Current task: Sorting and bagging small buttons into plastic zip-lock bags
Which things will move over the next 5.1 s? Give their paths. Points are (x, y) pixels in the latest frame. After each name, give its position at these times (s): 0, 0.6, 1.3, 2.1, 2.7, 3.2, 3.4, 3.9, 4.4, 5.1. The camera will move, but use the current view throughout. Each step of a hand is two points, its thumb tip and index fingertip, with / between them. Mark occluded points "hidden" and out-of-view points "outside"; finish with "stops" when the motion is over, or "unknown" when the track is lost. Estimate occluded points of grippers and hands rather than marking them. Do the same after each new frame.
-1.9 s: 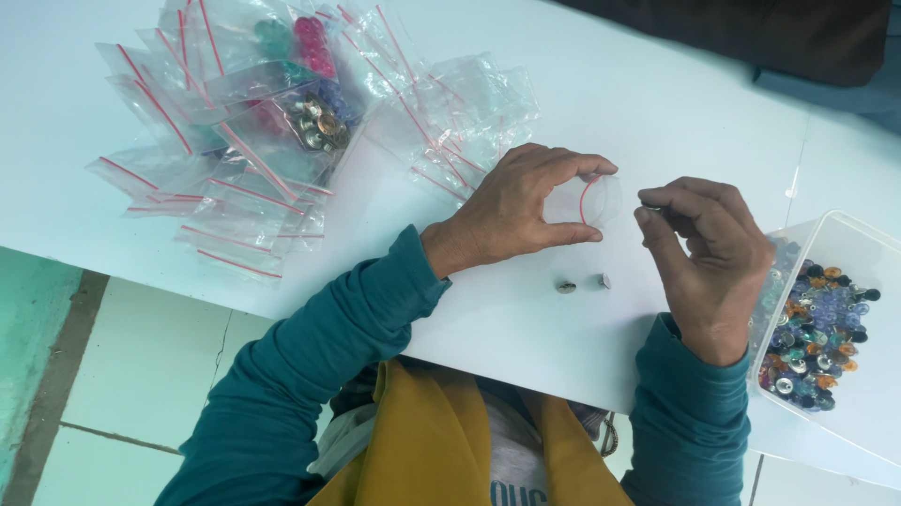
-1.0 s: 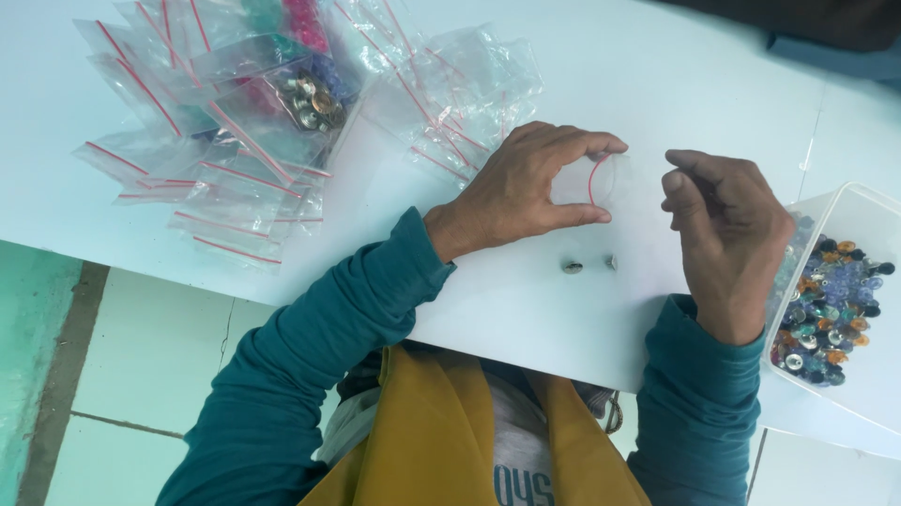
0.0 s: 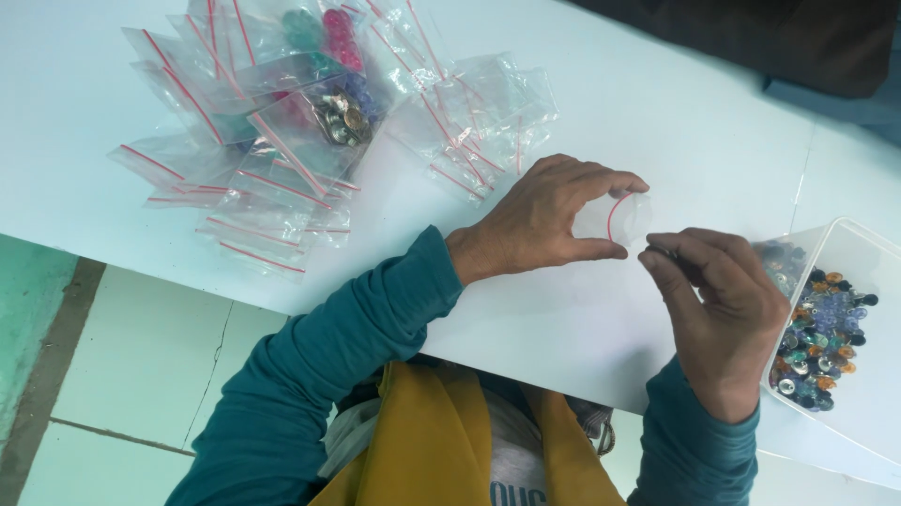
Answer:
small clear zip-lock bag with red seal: (626, 222) (623, 228) (601, 197) (659, 192) (648, 198) (650, 188) (652, 197) (652, 198) (643, 176) (637, 201)
small silver button: (656, 250) (636, 222) hidden hidden hidden hidden hidden hidden hidden hidden
left hand: (625, 256)/(643, 189) (624, 263)/(642, 195) (618, 175)/(644, 159) (614, 215)/(630, 187) (616, 202)/(600, 209) (614, 190)/(609, 192) (616, 204)/(606, 209) (614, 203)/(609, 202) (618, 200)/(609, 201) (619, 208)/(605, 209)
right hand: (646, 253)/(659, 240) (643, 226)/(654, 206) (594, 217)/(604, 192) (630, 206)/(633, 199) (641, 217)/(645, 206) (637, 217)/(642, 202) (629, 219)/(633, 214) (642, 216)/(645, 208) (633, 211)/(632, 206) (624, 213)/(624, 203)

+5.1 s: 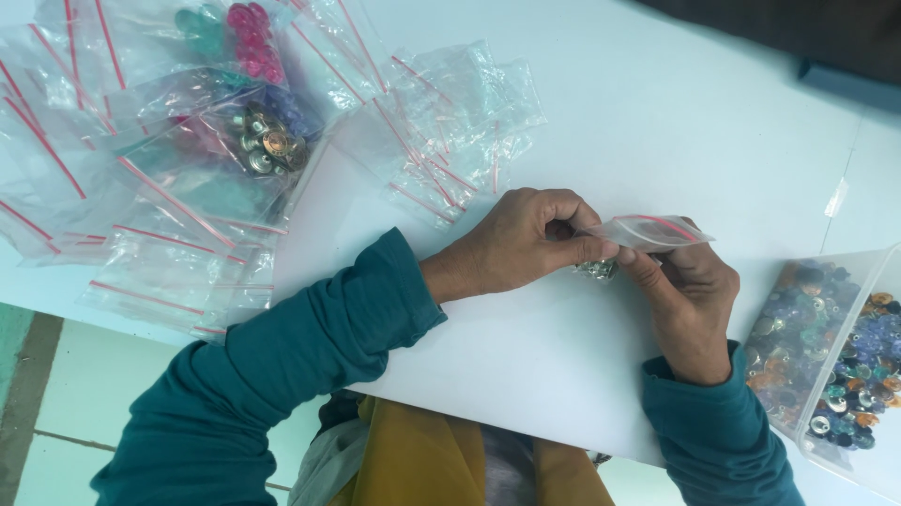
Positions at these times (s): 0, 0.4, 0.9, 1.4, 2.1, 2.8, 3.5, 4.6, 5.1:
small clear zip-lock bag with red seal: (636, 240) (650, 223) (650, 240) (656, 255) (647, 210) (649, 217) (635, 237) (628, 242) (616, 262)
left hand: (613, 252)/(597, 251) (613, 250)/(607, 243) (614, 263)/(609, 256) (617, 282)/(598, 277) (618, 243)/(613, 242) (621, 253)/(611, 253) (617, 242)/(604, 242) (607, 245)/(602, 245) (625, 252)/(625, 241)
right hand: (621, 252)/(622, 238) (628, 249)/(627, 239) (658, 239)/(649, 244) (614, 251)/(618, 250) (636, 234)/(632, 231) (665, 230)/(657, 226) (650, 236)/(641, 240) (651, 234)/(645, 238) (644, 243)/(635, 236)

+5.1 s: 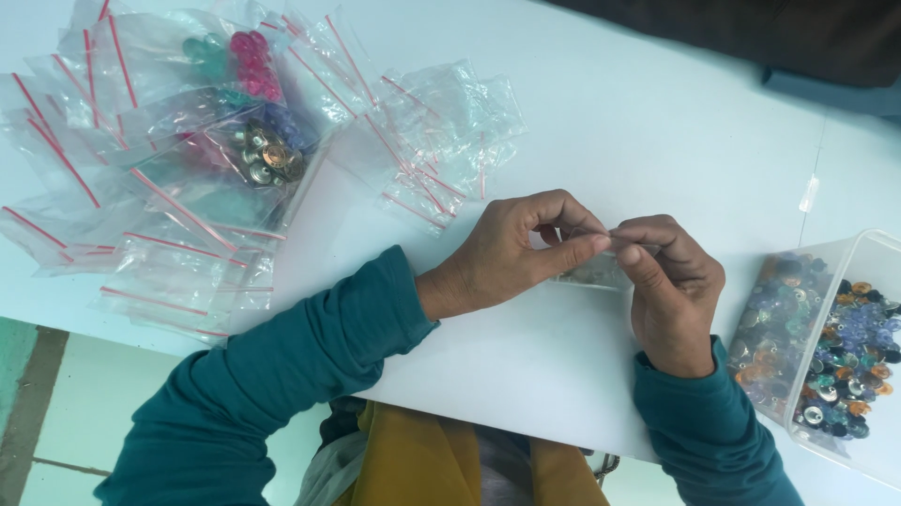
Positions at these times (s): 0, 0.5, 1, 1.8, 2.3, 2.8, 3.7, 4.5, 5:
small clear zip-lock bag with red seal: (597, 259) (604, 258) (616, 246) (609, 229) (611, 231) (625, 232) (614, 220) (603, 220) (445, 172)
left hand: (602, 248)/(603, 238) (596, 238)/(587, 241) (593, 231)/(590, 228) (585, 209)/(584, 211) (589, 212)/(587, 216) (592, 216)/(595, 219) (592, 229)/(587, 228) (586, 224)/(597, 189) (224, 283)/(227, 207)
right hand: (623, 241)/(615, 235) (628, 240)/(624, 242) (671, 228)/(668, 235) (660, 229)/(661, 231) (661, 233)/(663, 240) (582, 246)/(587, 244) (598, 227)/(591, 246) (613, 226)/(604, 221) (462, 180)/(453, 158)

